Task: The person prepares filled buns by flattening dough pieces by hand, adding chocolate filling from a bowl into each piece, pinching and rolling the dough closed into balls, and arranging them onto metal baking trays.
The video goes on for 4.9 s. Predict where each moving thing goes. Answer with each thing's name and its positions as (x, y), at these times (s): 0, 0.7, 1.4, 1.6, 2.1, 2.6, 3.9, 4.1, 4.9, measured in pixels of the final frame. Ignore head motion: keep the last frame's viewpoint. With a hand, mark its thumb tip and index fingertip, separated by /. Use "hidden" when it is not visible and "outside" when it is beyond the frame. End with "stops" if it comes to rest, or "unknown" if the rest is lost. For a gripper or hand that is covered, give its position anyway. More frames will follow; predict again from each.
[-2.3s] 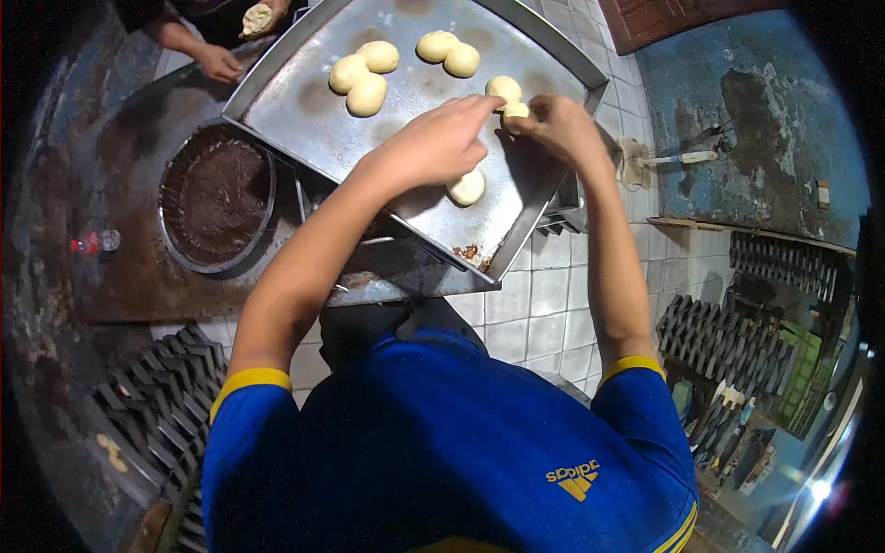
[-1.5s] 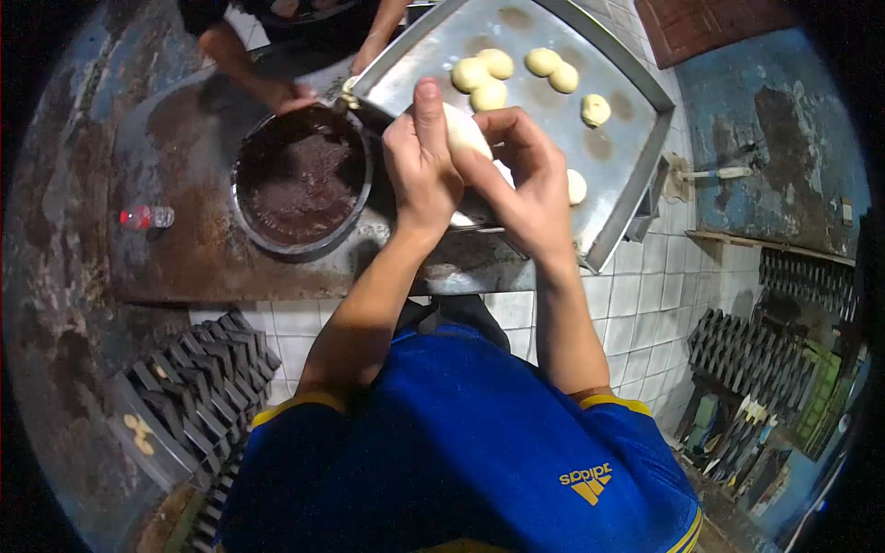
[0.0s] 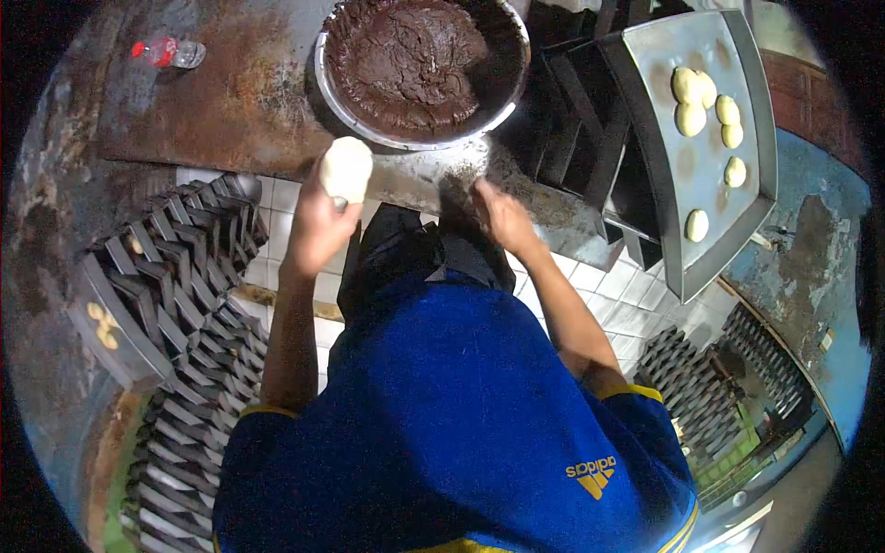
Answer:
pale dough ball: (346, 169) (312, 175) (313, 153) (333, 144) (311, 140) (420, 188) (479, 202) (471, 206) (457, 230)
metal spoon: (470, 191) (444, 105) (394, 126) (364, 118) (469, 151) (487, 201) stops
left hand: (359, 193)/(345, 151) (336, 204)/(331, 180) (340, 175)/(337, 149) (369, 172)/(368, 135) (343, 173)/(343, 131) (423, 207)/(447, 169) (464, 212)/(491, 183) (477, 247)/(495, 187) (415, 196)/(454, 147)
right hand: (484, 200)/(484, 191) (439, 119)/(444, 115) (399, 141)/(382, 130) (414, 166)/(371, 134) (482, 193)/(476, 162) (488, 237)/(515, 156) (488, 238)/(489, 164) (489, 224)/(492, 174) (477, 241)/(472, 191)

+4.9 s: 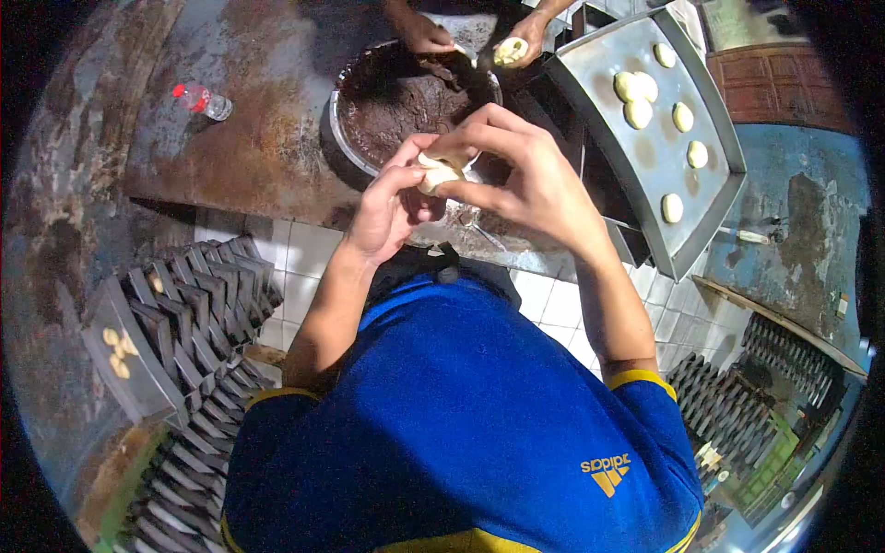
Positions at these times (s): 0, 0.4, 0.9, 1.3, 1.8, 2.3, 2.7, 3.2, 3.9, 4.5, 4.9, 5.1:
pale dough ball: (441, 170) (422, 162) (496, 128) (661, 197) (680, 196) (651, 155) (637, 155) stops
pale dough ball: (697, 153) (697, 153) (697, 153) (697, 153) (697, 153) (697, 153) (697, 153) (695, 150) (658, 143) (528, 160) (427, 194) (347, 186)
left hand: (413, 166)/(438, 139) (427, 159)/(436, 149) (518, 130)/(491, 86) (728, 245)/(730, 201) (725, 230)/(727, 180) (671, 182)/(683, 121) (659, 191)/(662, 138) (657, 192)/(660, 135) (663, 105)/(651, 129) (527, 127)/(527, 111) (435, 208)/(421, 175) (368, 205)/(352, 181)
right hand: (457, 183)/(448, 148) (453, 200)/(452, 105) (541, 142)/(513, 120) (675, 203)/(685, 169) (722, 265)/(723, 241) (670, 173)/(664, 148) (665, 156)/(640, 131) (699, 161)/(702, 145) (675, 131)/(668, 133) (558, 117)/(527, 125) (490, 236)/(492, 238) (488, 226)/(484, 223)

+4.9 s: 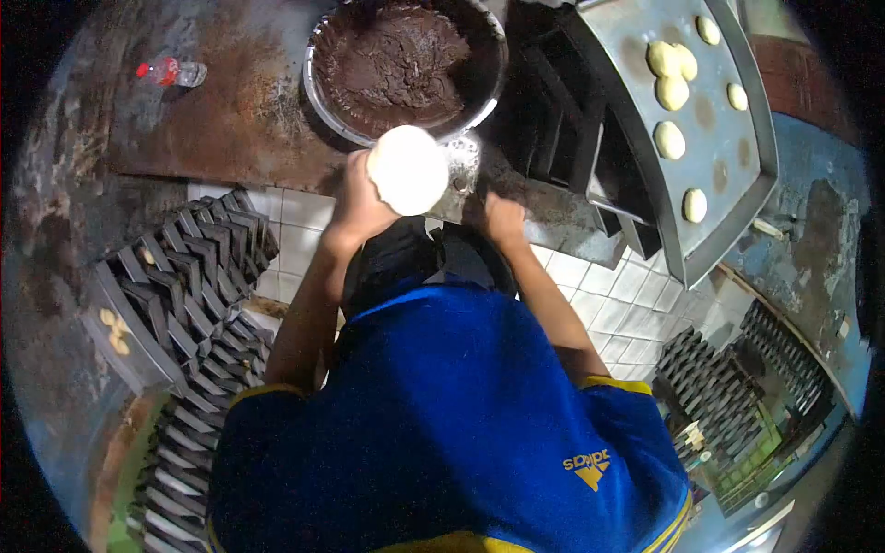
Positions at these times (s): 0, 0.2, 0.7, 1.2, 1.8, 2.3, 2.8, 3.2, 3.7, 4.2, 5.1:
pale dough ball: (408, 170) (316, 163) (291, 168) (291, 168) (344, 148) (350, 129) (428, 155) (427, 151) (434, 133) (496, 111) (701, 181)
metal spoon: (477, 193) (473, 187) (434, 107) (421, 113) (345, 139) (486, 193) (489, 200) (491, 205) stops
left hand: (416, 189)/(400, 149) (339, 186)/(322, 157) (300, 181)/(276, 158) (301, 177)/(282, 155) (348, 151)/(332, 127) (356, 141)/(351, 119) (431, 188)/(441, 150) (435, 175)/(449, 148) (445, 163)/(450, 131) (570, 144)/(541, 87) (767, 254)/(800, 214)
right hand: (487, 206)/(490, 206) (484, 197)/(480, 192) (436, 111)/(444, 114) (437, 117)/(431, 109) (384, 151)/(349, 132) (488, 206)/(493, 197) (419, 208)/(437, 139) (429, 226)/(463, 100) (459, 191)/(458, 130) (567, 162)/(543, 122) (757, 291)/(767, 258)

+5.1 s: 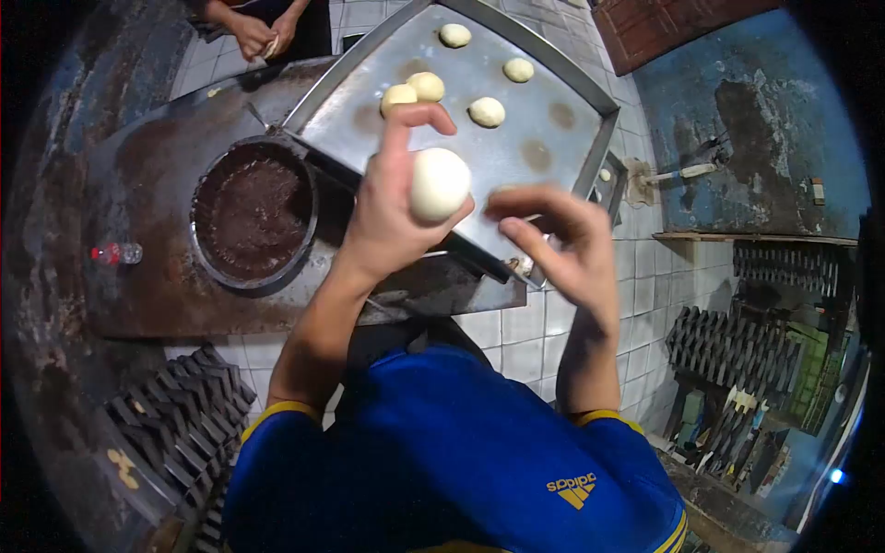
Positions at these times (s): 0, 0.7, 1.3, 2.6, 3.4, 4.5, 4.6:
pale dough ball: (437, 184) (497, 162) (536, 150) stops
pale dough ball: (425, 87) (425, 87) (425, 87) (446, 112) (235, 216) (186, 319) (186, 321)
metal spoon: (383, 307) (383, 307) (383, 307) (383, 307) (383, 307) (264, 253) (258, 245)
left hand: (474, 197)/(446, 124) (421, 122)/(401, 77) (394, 130)/(382, 101) (406, 88)/(422, 101) (157, 207)/(196, 189) (191, 323)/(180, 315) (191, 325)/(178, 316)
right hand: (493, 243)/(485, 200) (517, 164)/(530, 122) (527, 103)/(530, 81) (463, 121)/(445, 107) (188, 181)/(197, 192) (273, 256)/(259, 246) (267, 248)/(253, 239)

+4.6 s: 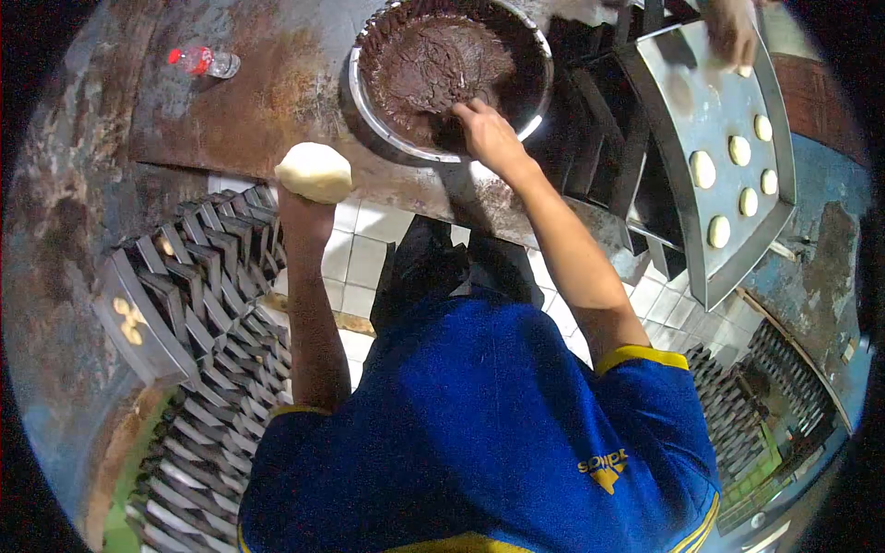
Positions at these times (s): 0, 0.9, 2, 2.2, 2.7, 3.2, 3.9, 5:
pale dough ball: (314, 171) (313, 175) (355, 165) (368, 158) (412, 159) (460, 213) (469, 186) (678, 242)
metal spoon: (455, 113) (432, 128) (373, 149) (390, 149) (504, 192) (516, 217) stops
left hand: (329, 182)/(307, 163) (334, 181)/(312, 161) (383, 170)/(365, 150) (389, 166)/(375, 145) (435, 180)/(428, 157) (453, 238)/(477, 175) (482, 204)/(485, 157) (693, 239)/(674, 179)
right hand: (474, 125)/(457, 105) (448, 133)/(435, 119) (421, 177)/(390, 153) (444, 215)/(404, 174) (508, 219)/(522, 195) (484, 226)/(480, 192) (503, 208)/(490, 156) (692, 256)/(691, 218)

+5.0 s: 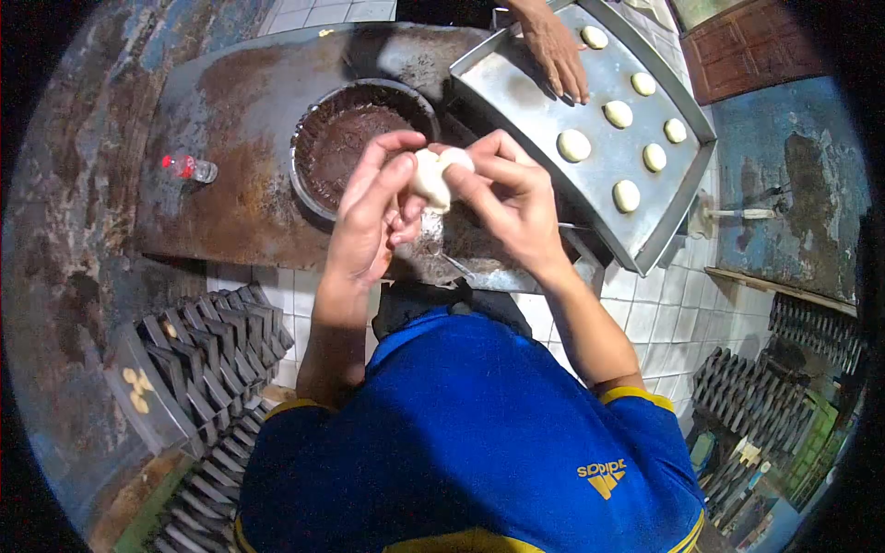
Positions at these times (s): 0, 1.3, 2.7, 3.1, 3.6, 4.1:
pale dough ball: (437, 176) (574, 96) hidden hidden hidden hidden
pale dough ball: hidden hidden (636, 147) (613, 144) (689, 190) (539, 132)
left hand: (416, 160)/(418, 138) (575, 100)/(560, 63) (590, 180)/(584, 158) (620, 186)/(623, 179) (635, 161)/(626, 164) (519, 89)/(532, 118)
right hand: (450, 178)/(445, 155) (575, 109)/(568, 80) (669, 218)/(663, 184) (612, 157)/(603, 139) (684, 207)/(668, 181) (538, 164)/(538, 142)

